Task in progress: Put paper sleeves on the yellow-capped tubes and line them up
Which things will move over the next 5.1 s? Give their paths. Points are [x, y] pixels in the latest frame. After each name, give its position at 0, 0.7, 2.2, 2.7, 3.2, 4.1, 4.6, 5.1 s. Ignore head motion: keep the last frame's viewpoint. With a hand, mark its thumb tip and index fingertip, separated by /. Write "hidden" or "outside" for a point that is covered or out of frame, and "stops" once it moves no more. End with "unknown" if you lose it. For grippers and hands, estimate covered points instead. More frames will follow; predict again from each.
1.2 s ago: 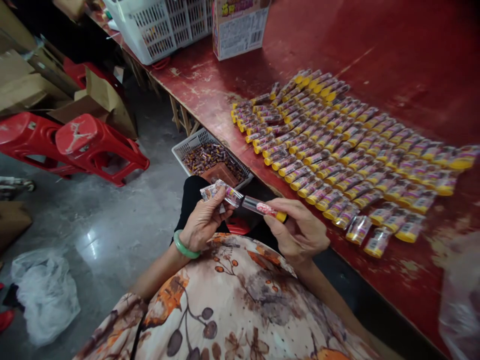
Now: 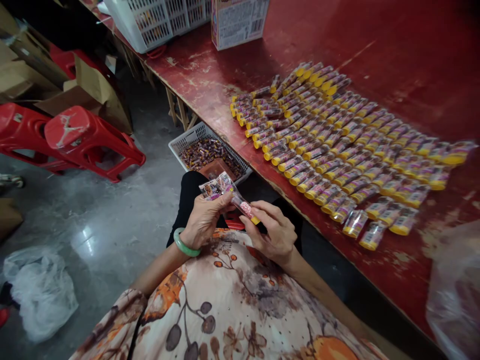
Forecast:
stack of printed paper sleeves: [215, 188] [231, 199] [242, 166] [233, 178] [290, 200] [314, 207] [271, 187] [269, 184]
clear yellow-capped tube: [242, 204] [243, 200] [337, 111] [343, 98] [349, 85] stops
clear yellow-capped tube: hidden hidden hidden hidden hidden [391, 258] [314, 222] [300, 215]
left hand: [233, 193]/[230, 190] [253, 214]/[253, 199] [257, 167]/[263, 176] [246, 185]/[242, 188] [304, 219]/[289, 207] [337, 210]/[325, 204] [288, 186]/[279, 185] [285, 181]/[279, 182]
right hand: [244, 218]/[249, 209] [260, 216]/[259, 209] [342, 97]/[344, 105] unknown

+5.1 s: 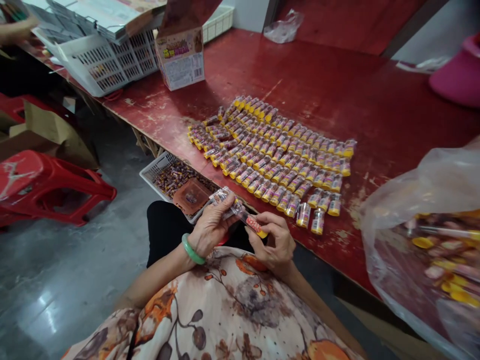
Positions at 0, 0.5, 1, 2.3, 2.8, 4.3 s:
clear yellow-capped tube: [252, 222] [239, 218] [240, 215] [236, 209] [240, 210] [280, 110]
left hand: [235, 195]/[233, 196] [226, 198]/[228, 200] [234, 212]/[238, 210] [234, 204]/[239, 207] [237, 209]/[241, 210] [231, 198]/[227, 197]
right hand: [250, 230]/[260, 230] [235, 225]/[235, 220] [245, 226]/[242, 216] [241, 220]/[236, 208] [244, 223]/[238, 213] [297, 140]/[300, 143]

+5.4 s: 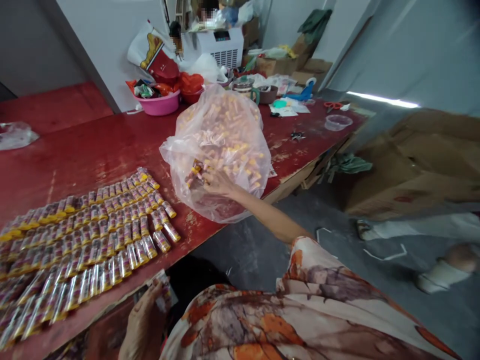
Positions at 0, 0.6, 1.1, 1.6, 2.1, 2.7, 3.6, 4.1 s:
stack of printed paper sleeves: [163, 288] [156, 273] [147, 278] [129, 290] [131, 291] [138, 290] [141, 292] [134, 290]
clear yellow-capped tube: hidden [193, 270] [174, 286] [160, 293] [164, 293] [173, 285] [164, 297] [156, 296]
left hand: [169, 283]/[162, 280] [159, 268]/[158, 277] [144, 274]/[151, 276] [132, 285]/[143, 282] [129, 287]/[144, 285] [134, 285]/[145, 280] [133, 285]/[144, 288] [141, 291]/[150, 287]
right hand: [207, 183]/[204, 181] [202, 264]/[196, 258] [188, 290]/[177, 281] [174, 300]/[163, 292] [175, 298]/[167, 291] [181, 281]/[177, 275] [177, 305]/[169, 301] [171, 309]/[160, 311]

